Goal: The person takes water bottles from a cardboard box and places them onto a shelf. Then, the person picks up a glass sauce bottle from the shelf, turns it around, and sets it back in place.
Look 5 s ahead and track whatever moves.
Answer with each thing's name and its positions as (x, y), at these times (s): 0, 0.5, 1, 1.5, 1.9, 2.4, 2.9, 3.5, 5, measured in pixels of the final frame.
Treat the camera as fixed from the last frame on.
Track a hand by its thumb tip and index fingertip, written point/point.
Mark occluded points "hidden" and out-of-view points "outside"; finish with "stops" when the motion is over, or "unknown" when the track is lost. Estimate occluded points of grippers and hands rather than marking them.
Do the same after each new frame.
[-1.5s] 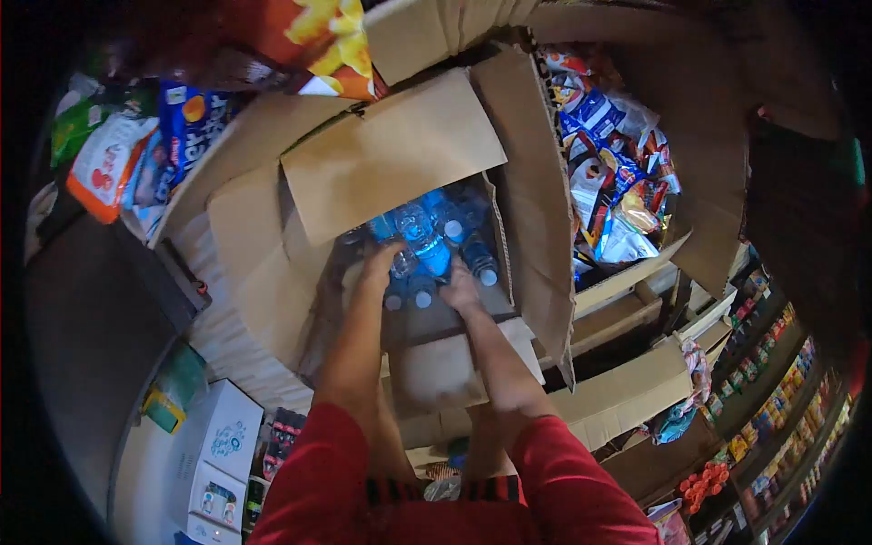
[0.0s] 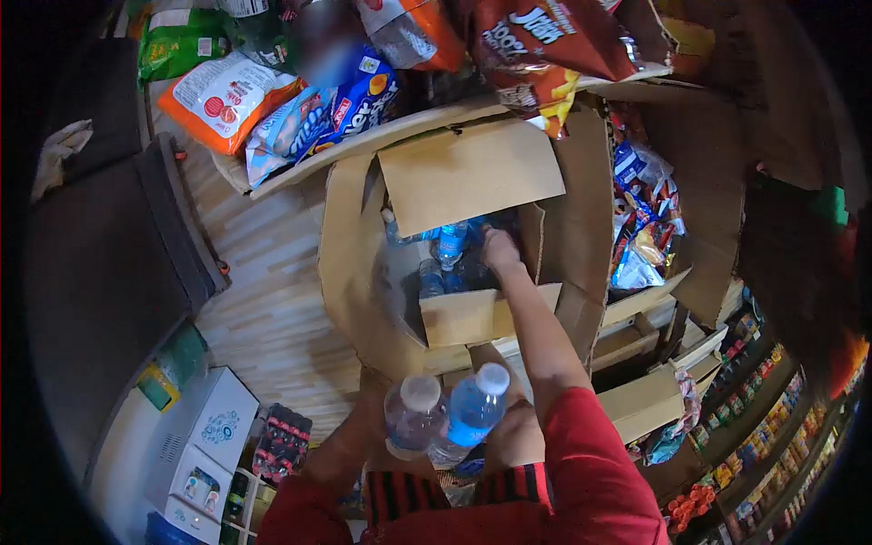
small water bottle with white cap and blue label: (413, 420) (426, 468) (433, 464) outside hidden hidden hidden hidden hidden
small water bottle with white cap and blue label: (470, 413) (490, 461) (496, 451) outside outside hidden hidden hidden hidden
small water bottle with white cap and blue label: hidden (486, 255) (483, 248) (545, 340) (668, 483) (673, 502) (689, 509) (776, 426) (849, 277)
left hand: (434, 416)/(445, 381) (446, 459)/(452, 417) (437, 447)/(445, 414) outside/(489, 521) unknown
right hand: (481, 238)/(483, 232) (501, 257)/(490, 241) (481, 240)/(482, 240) (588, 401)/(584, 395) (665, 544)/(670, 540) (684, 535)/(691, 529) (700, 532)/(702, 532) (782, 453)/(784, 453) unknown

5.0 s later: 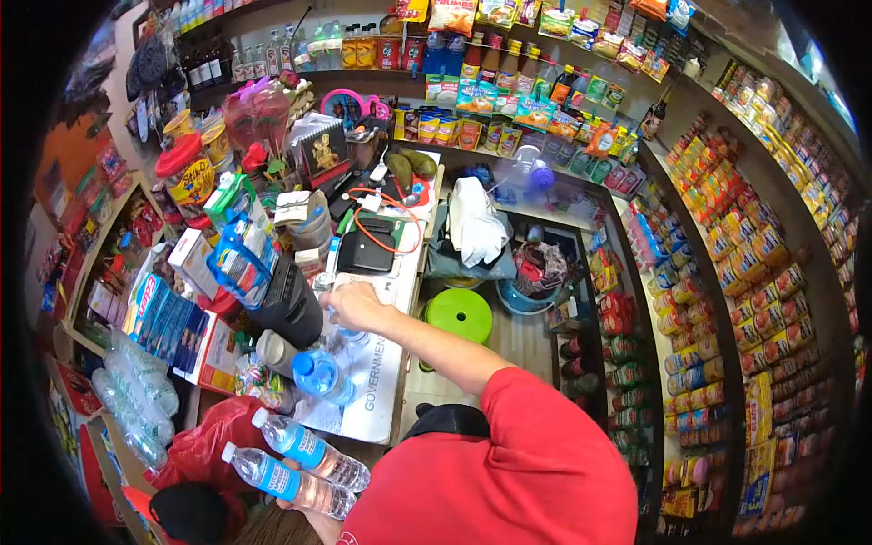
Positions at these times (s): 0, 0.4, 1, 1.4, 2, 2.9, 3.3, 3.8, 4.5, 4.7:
small water bottle with white cap and blue label: (286, 482) (320, 470) (348, 467) (308, 457) (296, 437) (308, 405) (310, 405) (316, 406) (337, 383) (337, 383)
small water bottle with white cap and blue label: (311, 451) (337, 435) (349, 426) (315, 429) (289, 409) (298, 375) (296, 378) (301, 379) (305, 372) (305, 372)
large water bottle with blue cap and teal label: (323, 377) (323, 377) (323, 377) (323, 377) (323, 377) (310, 356) (319, 361) (384, 351) (520, 247) (558, 224)
left hand: (290, 488)/(290, 452) (333, 482)/(319, 449) (367, 477)/(338, 447) (343, 452)/(307, 438) (329, 434)/(294, 417) (336, 406)/(293, 392) (339, 404)/(305, 390) (352, 408)/(316, 429) (505, 266)/(511, 225) (549, 225)/(578, 202)
right hand: (337, 320)/(330, 306) (347, 315)/(343, 298) (357, 445)/(320, 415) (327, 432)/(299, 420) (285, 416)/(271, 404) (312, 387)/(296, 354) (306, 382)/(304, 353) (372, 373)/(358, 352) (571, 271)/(551, 217) (620, 258)/(598, 211)

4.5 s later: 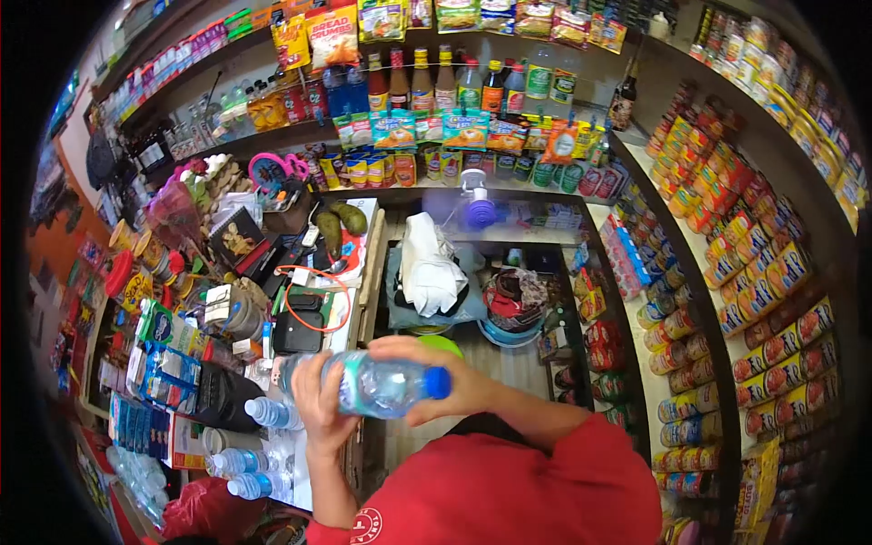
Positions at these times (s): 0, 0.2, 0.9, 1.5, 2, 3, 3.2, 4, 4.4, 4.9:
large water bottle with blue cap and teal label: (357, 384) (408, 345) (557, 185) (548, 162) (603, 157) (457, 138) (448, 145) (483, 151) (504, 149) (586, 108)
left hand: (362, 393)/(337, 362) (390, 354)/(420, 322) (583, 176)/(614, 171) (566, 149)/(592, 138) (624, 145)/(653, 148) (473, 130)/(486, 72) (460, 135)/(471, 80) (497, 134)/(506, 87) (519, 137)/(538, 94) (606, 100)/(626, 89)
right hand: (406, 427)/(376, 354) (485, 409)/(468, 320) (638, 257)/(643, 187) (634, 211)/(634, 162) (678, 211)/(686, 185) (561, 72)/(562, 53) (559, 65)/(562, 49) (551, 64)/(551, 52) (577, 80)/(580, 66) (652, 146)/(651, 104)

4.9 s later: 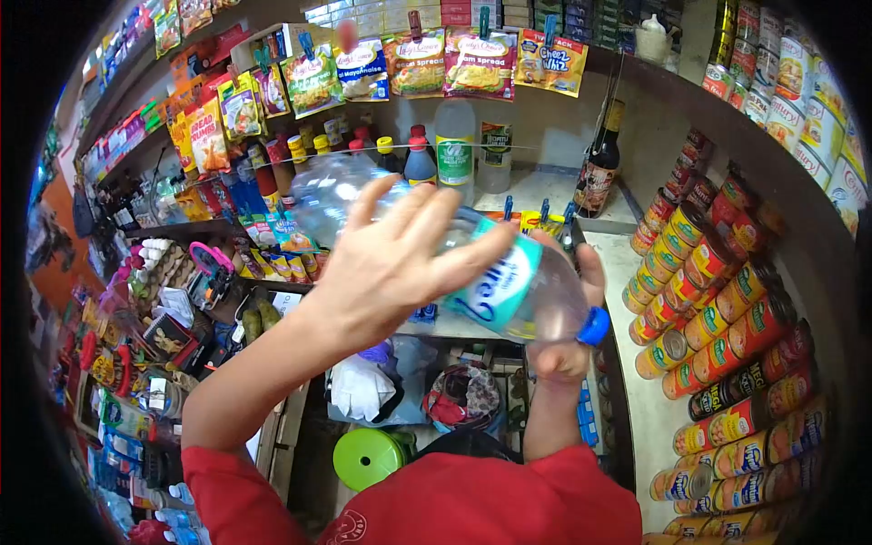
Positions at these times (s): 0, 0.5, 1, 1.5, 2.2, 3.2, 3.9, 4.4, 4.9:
large water bottle with blue cap and teal label: (447, 252) (508, 315) (588, 187) (567, 135) (556, 130) (542, 147) (504, 157) stops
left hand: (451, 262)/(503, 228) (526, 337)/(588, 334) (485, 212)/(531, 175) (345, 280)/(362, 254) (389, 267)/(406, 242) (369, 290)/(382, 257) (333, 306)/(345, 270) (328, 322)/(338, 286) (329, 332)/(342, 298)
right hand: (539, 380)/(587, 242) (576, 447)/(656, 377) (618, 240)/(661, 209) (580, 130)/(605, 116) (565, 83)/(581, 89) (546, 93)/(552, 90) (517, 94)/(512, 81) (496, 92)/(506, 90) (635, 139)/(645, 133)

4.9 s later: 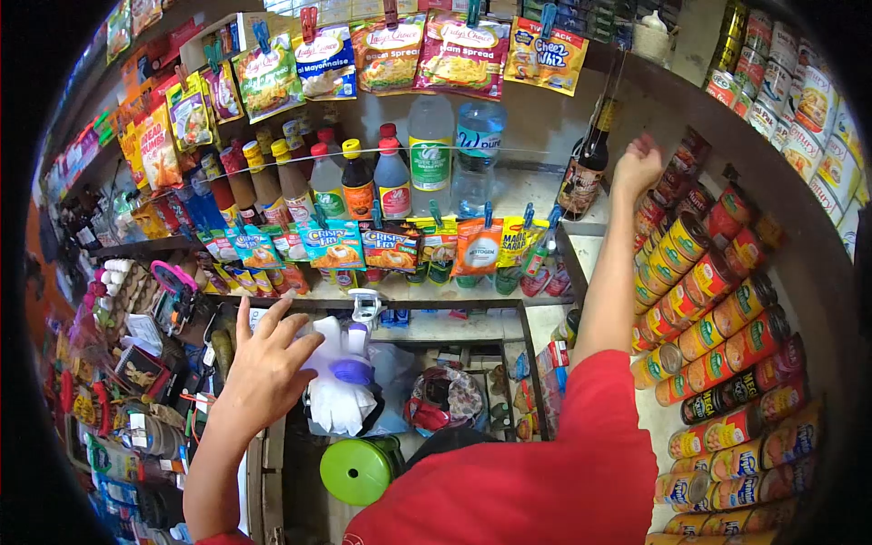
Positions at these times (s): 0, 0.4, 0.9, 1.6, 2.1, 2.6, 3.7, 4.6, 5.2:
dark glass sauce bottle: (586, 166) (567, 166) (588, 171) (595, 180) hidden hidden hidden hidden hidden
left hand: (308, 379)/(318, 342) (334, 363)/(342, 334) (287, 383)/(287, 351) (292, 396)/(291, 364) (278, 431)/(270, 403) outside unknown
right hand: (629, 141)/(639, 135) (600, 119)/(604, 114) (634, 122)/(644, 116) (649, 133)/(662, 136) (649, 130)/(656, 129) (295, 349)/(285, 348) outside/(167, 542) unknown

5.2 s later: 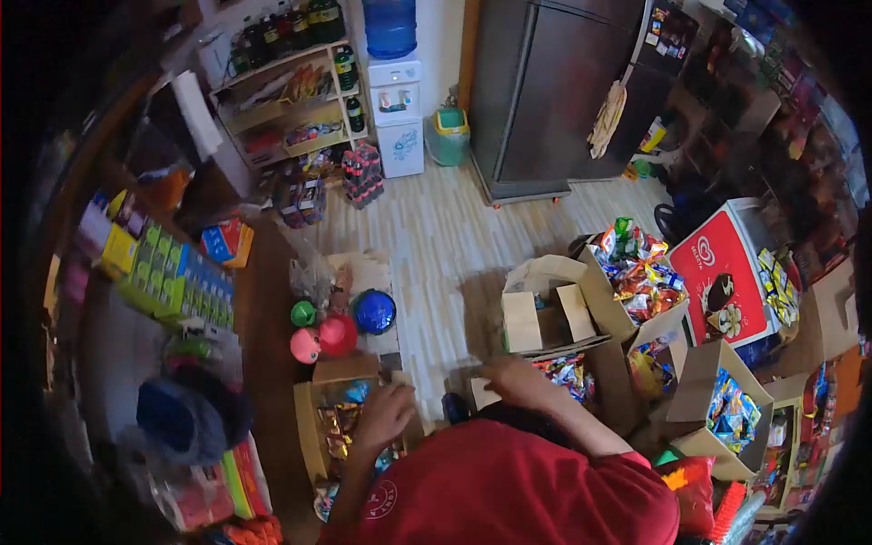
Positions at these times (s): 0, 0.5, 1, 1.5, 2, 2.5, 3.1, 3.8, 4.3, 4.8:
left hand: (408, 412)/(409, 390) (366, 262)/(367, 243) (464, 146)/(474, 138) (537, 110)/(545, 107) (617, 111)/(623, 116) (684, 140)/(694, 144) (733, 193)/(746, 200) (754, 294)/(756, 305) (741, 353)/(739, 361) (700, 393)/(698, 402)
right hand: (489, 389)/(474, 374) (459, 244)/(449, 229) (531, 192)/(534, 194) (598, 137)/(602, 130) (639, 136)/(644, 133) (693, 164)/(699, 163) (728, 209)/(737, 214) (749, 300)/(750, 303) (739, 346)/(738, 348) (692, 375)/(690, 376)

